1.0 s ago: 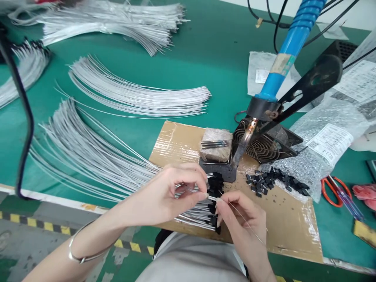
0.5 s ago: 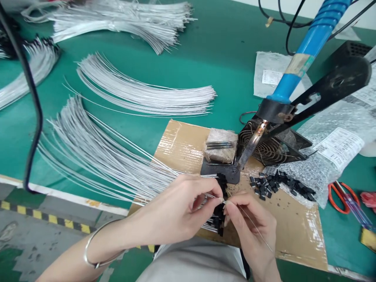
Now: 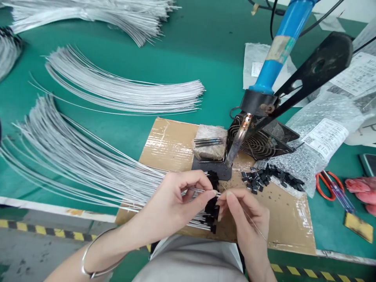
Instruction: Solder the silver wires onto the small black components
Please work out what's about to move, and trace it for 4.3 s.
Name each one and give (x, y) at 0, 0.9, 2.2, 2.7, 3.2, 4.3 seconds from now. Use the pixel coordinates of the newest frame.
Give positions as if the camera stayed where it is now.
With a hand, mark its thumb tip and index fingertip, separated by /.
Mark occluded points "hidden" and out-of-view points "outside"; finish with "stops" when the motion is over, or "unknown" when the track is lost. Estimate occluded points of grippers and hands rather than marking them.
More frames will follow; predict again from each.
thin solder wire: (251, 220) (251, 224) (249, 214) (248, 211) stops
left hand: (178, 188)/(175, 201) (178, 185)/(179, 197) (180, 188)/(181, 202) (178, 187)/(179, 198) stops
right hand: (191, 191)/(185, 200) (190, 191)/(184, 189) (190, 193)/(186, 195) (192, 189)/(189, 191) (195, 187)/(188, 186) (189, 190)/(187, 195)

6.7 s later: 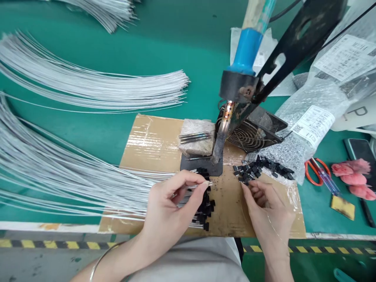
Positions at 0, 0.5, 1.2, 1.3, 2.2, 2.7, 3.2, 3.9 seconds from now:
pair of silver wires: (109, 172) (109, 171) (113, 171) (113, 171) (114, 161) (116, 157) stops
thin solder wire: (267, 217) (273, 213) (250, 209) (249, 208) (242, 212) (238, 202) (237, 200) (236, 199)
small black component: (245, 181) (242, 182) (212, 188) (212, 188) (213, 175) (212, 167) stops
left hand: (165, 182)/(168, 186) (164, 183)/(166, 188) (171, 185)/(174, 193) (171, 185)/(173, 194) (171, 172)/(171, 179) (171, 165)/(172, 171) stops
right hand: (211, 181)/(214, 182) (206, 186)/(211, 184) (181, 183)/(181, 183) (181, 184)/(181, 183) (203, 182)/(197, 183) (187, 179)/(191, 187) stops

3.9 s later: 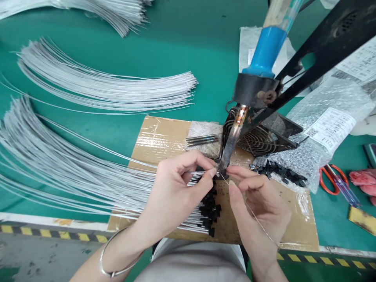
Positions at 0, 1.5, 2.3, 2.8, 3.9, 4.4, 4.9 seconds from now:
right hand: (194, 182)/(199, 194) (191, 184)/(196, 193) (193, 181)/(196, 191) (194, 180)/(195, 191) (191, 183)/(194, 190) (191, 186)/(195, 192) (189, 185)/(192, 190)

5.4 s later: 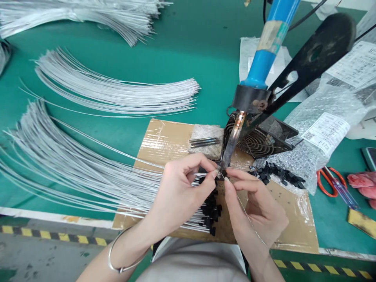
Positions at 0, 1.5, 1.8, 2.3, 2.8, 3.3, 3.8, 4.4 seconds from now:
pair of silver wires: (132, 158) (131, 158) (132, 157) (131, 157) (131, 157) (131, 157) (131, 158) (123, 163)
thin solder wire: (244, 212) (244, 213) (243, 213) (243, 213) (242, 212) (243, 213) (243, 213) (277, 223)
small black component: (223, 174) (223, 174) (223, 173) (223, 174) (222, 173) (222, 174) (222, 175) (213, 176)
left hand: (180, 169)/(181, 176) (179, 170)/(180, 177) (179, 170)/(180, 177) (180, 171)/(181, 178) (179, 171)/(182, 177) (179, 171)/(181, 178) (180, 171)/(180, 177) (165, 173)/(169, 180)
right hand: (191, 184)/(192, 188) (191, 184)/(192, 187) (191, 183)/(191, 186) (190, 183)/(190, 186) (190, 182)/(190, 185) (190, 181)/(190, 183) (190, 183)/(191, 188) (256, 186)/(226, 178)

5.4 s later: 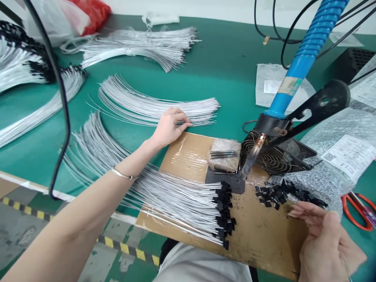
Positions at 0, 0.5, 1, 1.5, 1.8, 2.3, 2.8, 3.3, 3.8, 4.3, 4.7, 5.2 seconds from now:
thin solder wire: (334, 245) (333, 247) (331, 244) (329, 244) (330, 244) (261, 262) (264, 259) (267, 253) (265, 247) (276, 246) (270, 240) (270, 238)
pair of silver wires: (136, 123) (134, 127) (141, 125) (138, 131) (139, 129) (143, 162) (150, 168) (148, 170) (150, 169) (149, 171) (149, 173) (148, 174)
left hand: (154, 120)/(152, 123) (149, 116)/(148, 119) (161, 121)/(160, 126) (153, 117)/(151, 120) (154, 116)/(152, 119) (167, 191)/(165, 197) (181, 198)/(175, 207) (184, 206)/(176, 218) (191, 212)/(187, 223) (195, 203)/(190, 215) (194, 200)/(191, 211) (193, 202)/(190, 216)
right hand: (295, 205)/(267, 205) (291, 206)/(265, 206) (285, 205)/(261, 203) (280, 202)/(258, 203) (283, 205)/(259, 203) (204, 232)/(207, 200) (202, 228)/(200, 202) (196, 216)/(199, 232) (201, 216)/(200, 229) (211, 203)/(200, 206) (203, 207)/(198, 205) (203, 207)/(199, 210)

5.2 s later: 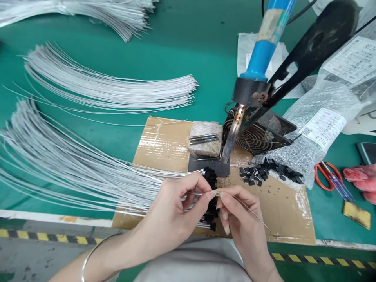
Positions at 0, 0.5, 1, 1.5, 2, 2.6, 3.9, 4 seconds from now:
right hand: (187, 191)/(183, 195) (194, 188)/(183, 188) (194, 193)/(185, 188) (188, 192)/(183, 191) (187, 191)/(184, 196) (189, 187)/(182, 189) (189, 189)/(185, 191) (188, 189)/(185, 192)

